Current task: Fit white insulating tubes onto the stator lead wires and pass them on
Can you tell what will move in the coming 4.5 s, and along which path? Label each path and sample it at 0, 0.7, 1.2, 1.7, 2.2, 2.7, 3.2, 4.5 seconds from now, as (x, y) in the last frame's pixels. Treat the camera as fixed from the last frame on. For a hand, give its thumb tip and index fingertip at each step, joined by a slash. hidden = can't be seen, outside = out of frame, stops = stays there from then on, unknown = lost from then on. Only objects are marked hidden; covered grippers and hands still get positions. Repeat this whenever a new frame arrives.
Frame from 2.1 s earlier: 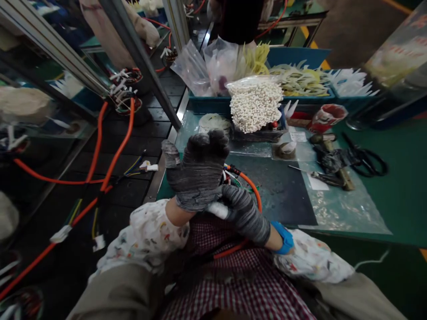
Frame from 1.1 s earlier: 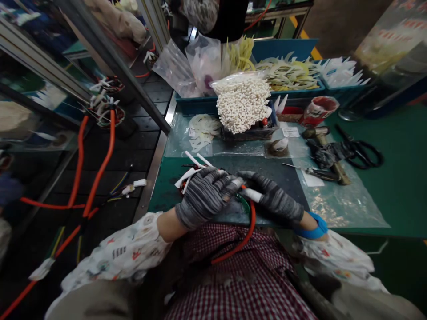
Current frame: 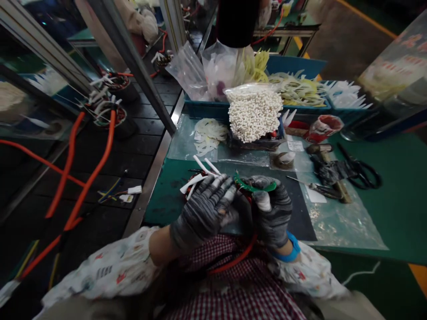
stator with orange cable and white-sleeved leads: (215, 199) (205, 195) (204, 193) (209, 193) (199, 190) (206, 193) (214, 210) (227, 206)
left hand: (232, 212)/(235, 188) (201, 151)/(196, 147) (195, 142)/(193, 141) (205, 209)/(214, 200) (204, 225)/(211, 218) (205, 213)/(211, 171) (212, 231)/(210, 193) (234, 228)/(225, 197)
right hand: (256, 186)/(255, 185) (234, 188)/(226, 184) (237, 195)/(237, 188) (251, 179)/(240, 166) (205, 203)/(195, 192) (203, 215)/(197, 207) (220, 239)/(206, 243) (240, 220)/(245, 188)

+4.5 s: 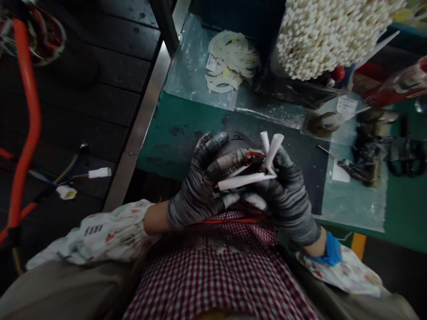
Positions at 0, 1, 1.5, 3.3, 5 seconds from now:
stator with orange cable and white-sleeved leads: (242, 169) (237, 143) (232, 140) (232, 141) (222, 141)
left hand: (245, 195)/(246, 158) (237, 157)/(249, 107) (231, 163)/(234, 156) (236, 167)/(230, 160) (239, 165)/(237, 161)
right hand: (250, 186)/(272, 151) (241, 146)/(237, 125) (304, 102)/(305, 89) unknown

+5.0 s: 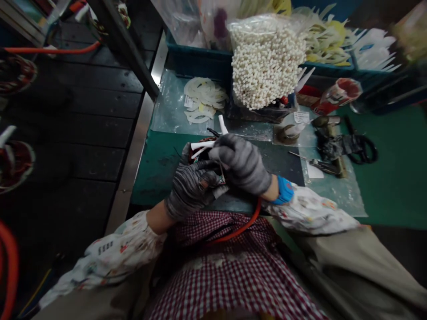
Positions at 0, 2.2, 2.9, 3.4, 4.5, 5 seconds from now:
white cable tie: hidden (231, 199) (209, 173) (216, 187) (215, 191) (213, 186)
left hand: (227, 183)/(224, 179) (214, 187)/(208, 181) (216, 187)/(210, 180) (215, 188)/(211, 181) (201, 190)/(185, 172) (201, 154)/(197, 142)

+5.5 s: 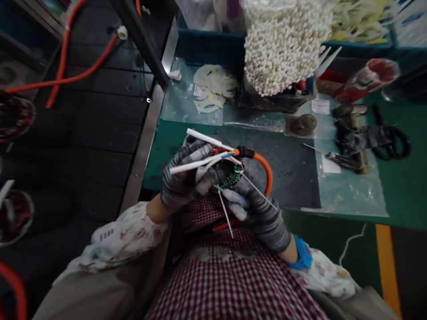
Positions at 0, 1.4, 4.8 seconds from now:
stator with orange cable and white-sleeved leads: (219, 169) (252, 154) outside
small white glue bottle: (235, 197) (280, 173) hidden
white cable tie: (225, 213) (257, 200) hidden
left hand: (209, 172)/(214, 148) (256, 139)/(246, 136) (53, 261)/(66, 242)
right hand: (231, 204)/(227, 186) (263, 173)/(268, 169) (71, 211)/(52, 185)

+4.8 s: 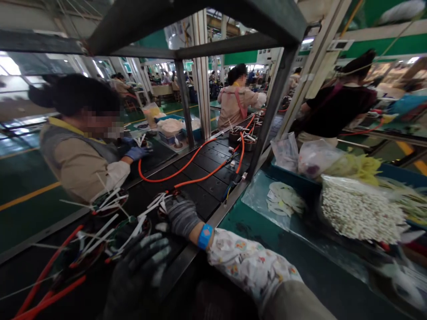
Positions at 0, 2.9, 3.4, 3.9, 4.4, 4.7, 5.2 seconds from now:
stator with orange cable and white-sleeved leads: (163, 209) (318, 292) (298, 281) (278, 264) (286, 264) (284, 265) (306, 276)
left hand: (152, 262)/(169, 253) (252, 219)/(252, 216) unknown
right hand: (154, 225)/(161, 202) outside/(327, 306) (316, 306)/(297, 298) (299, 292)/(291, 289) (362, 295)/(358, 269) outside/(330, 303) outside

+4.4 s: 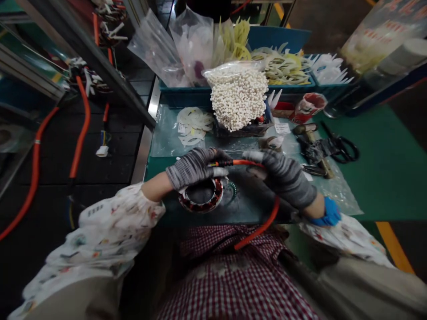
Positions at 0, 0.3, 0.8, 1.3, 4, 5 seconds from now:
stator with orange cable and white-sleeved leads: (202, 190) (202, 191) (211, 193) hidden (196, 190) (210, 207)
left hand: (229, 172)/(229, 164) (229, 170)/(230, 164) (242, 212)/(236, 185) (173, 158)/(187, 157) (196, 225)/(204, 219) (209, 236)/(200, 189)
right hand: (249, 172)/(242, 157) (233, 215)/(229, 198) (243, 207)/(245, 199) unknown

